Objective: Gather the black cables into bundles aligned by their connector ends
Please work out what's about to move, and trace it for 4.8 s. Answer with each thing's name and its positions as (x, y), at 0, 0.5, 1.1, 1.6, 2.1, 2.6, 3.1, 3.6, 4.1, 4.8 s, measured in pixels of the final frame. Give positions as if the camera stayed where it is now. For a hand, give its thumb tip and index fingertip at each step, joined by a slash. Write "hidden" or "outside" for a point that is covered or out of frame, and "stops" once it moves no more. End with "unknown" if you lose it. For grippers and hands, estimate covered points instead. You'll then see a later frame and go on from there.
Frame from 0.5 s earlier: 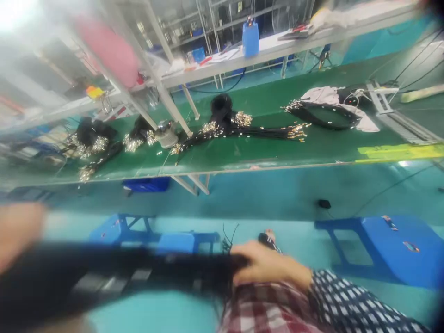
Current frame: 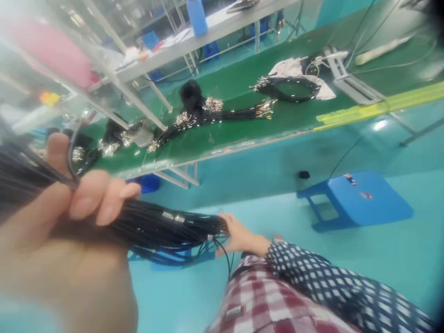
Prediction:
bundle of black cables with metal connectors: (163, 229) (181, 212) (197, 222) (179, 225) (205, 220) (193, 221) (199, 233) (205, 229) (189, 253) (202, 234)
right hand: (221, 251)/(218, 217) (255, 207)/(256, 205) (283, 217)/(279, 209) (300, 225)/(296, 221) (294, 223)/(291, 220) (257, 222)/(256, 214) (273, 226)/(271, 227) (274, 245)/(261, 239) (254, 232)/(250, 227) (272, 211)/(266, 206)

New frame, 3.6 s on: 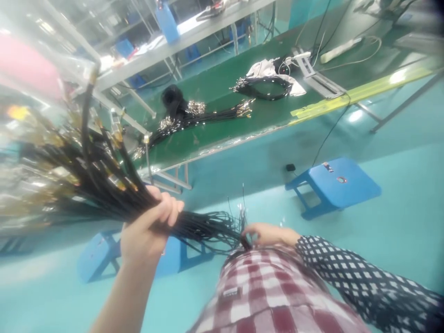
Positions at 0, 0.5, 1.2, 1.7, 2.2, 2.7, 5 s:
bundle of black cables with metal connectors: (184, 225) (166, 248) (181, 230) (185, 231) (189, 246) (183, 226) hidden
left hand: (167, 205)/(157, 202) (137, 234)/(127, 229) (163, 220)/(152, 218) (169, 211)/(158, 209) (178, 219)/(168, 217) (196, 212)/(189, 204) (196, 228)/(200, 225)
right hand: (257, 235)/(245, 230) (237, 224)/(233, 221) (253, 203)/(247, 200) (228, 247)/(225, 235) unknown

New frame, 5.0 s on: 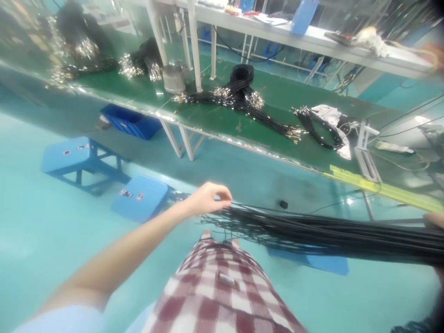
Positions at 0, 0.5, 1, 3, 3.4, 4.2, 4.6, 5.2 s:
bundle of black cables with metal connectors: hidden hidden (299, 223) (253, 90) (242, 100) (246, 86) (255, 102) (251, 91)
left hand: (231, 205)/(232, 204) (203, 192)/(201, 197) (187, 199)/(184, 205) (214, 108)/(210, 112) (190, 103)/(194, 105) (208, 116)/(211, 110) (208, 113)/(211, 113) (201, 110)/(204, 111)

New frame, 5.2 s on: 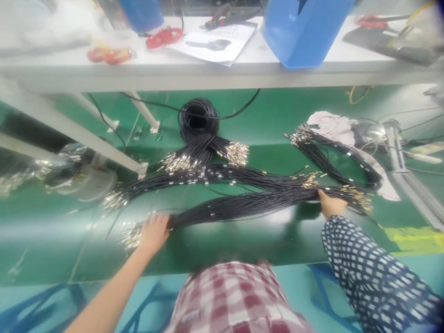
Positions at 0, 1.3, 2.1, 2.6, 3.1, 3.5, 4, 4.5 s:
bundle of black cables with metal connectors: (246, 203) (224, 236) stops
single black cable with metal connector: hidden (170, 251) (144, 306) (135, 307) (138, 305) (134, 312) (135, 318) (137, 322)
left hand: (163, 231)/(169, 222) (153, 271)/(155, 269) (118, 307)/(128, 303) (123, 308)/(132, 305) (129, 308)/(135, 317) (125, 316)/(132, 319) (119, 325)/(129, 320) (131, 332)/(137, 324)
right hand: (320, 191)/(331, 191) (181, 258)/(178, 255) (155, 301)/(167, 307) (126, 315)/(140, 331) (136, 305)/(153, 322) (131, 315)/(144, 329) (136, 324)/outside outside

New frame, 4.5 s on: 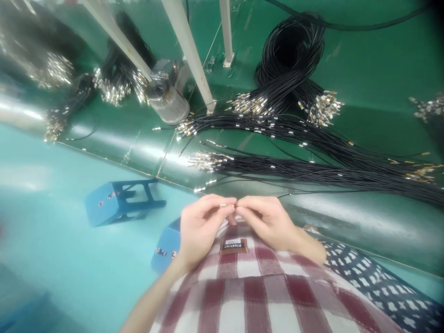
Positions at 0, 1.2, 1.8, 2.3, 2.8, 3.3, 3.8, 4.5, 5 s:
single black cable with metal connector: (237, 204) (239, 214) (238, 213) (240, 214) (240, 208) (239, 209) (242, 213) (244, 213) (245, 209)
left hand: (232, 208)/(236, 206) (223, 213)/(227, 232) (230, 216)/(229, 234) (235, 218)/(230, 237) (229, 209)/(236, 212) (234, 210)/(237, 202) (232, 214)/(243, 208) (235, 216)/(239, 209) (240, 216)/(243, 214)
right hand: (239, 209)/(237, 224) (245, 218)/(239, 202) (242, 217)/(243, 234) (239, 221)/(246, 235) (244, 213)/(250, 230) (242, 211)/(245, 232) (246, 217)/(247, 225) (244, 211)/(252, 223) (241, 218)/(253, 223)

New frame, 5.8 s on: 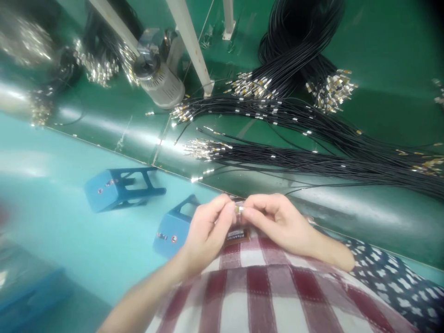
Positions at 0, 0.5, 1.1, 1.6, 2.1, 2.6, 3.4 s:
single black cable with metal connector: (241, 210) (241, 211) (239, 204) (242, 212) (251, 236) (248, 222) (214, 214)
left hand: (232, 205)/(230, 226) (235, 207)/(232, 229) (233, 194)/(228, 219) (233, 213)/(233, 234) (245, 239)/(238, 258) (239, 218)/(238, 241) (197, 196)/(201, 203)
right hand: (242, 211)/(248, 229) (241, 213)/(248, 233) (241, 206)/(242, 224) (245, 217)/(242, 228) (252, 239)/(268, 256) (254, 219)/(254, 235) (231, 179)/(229, 177)

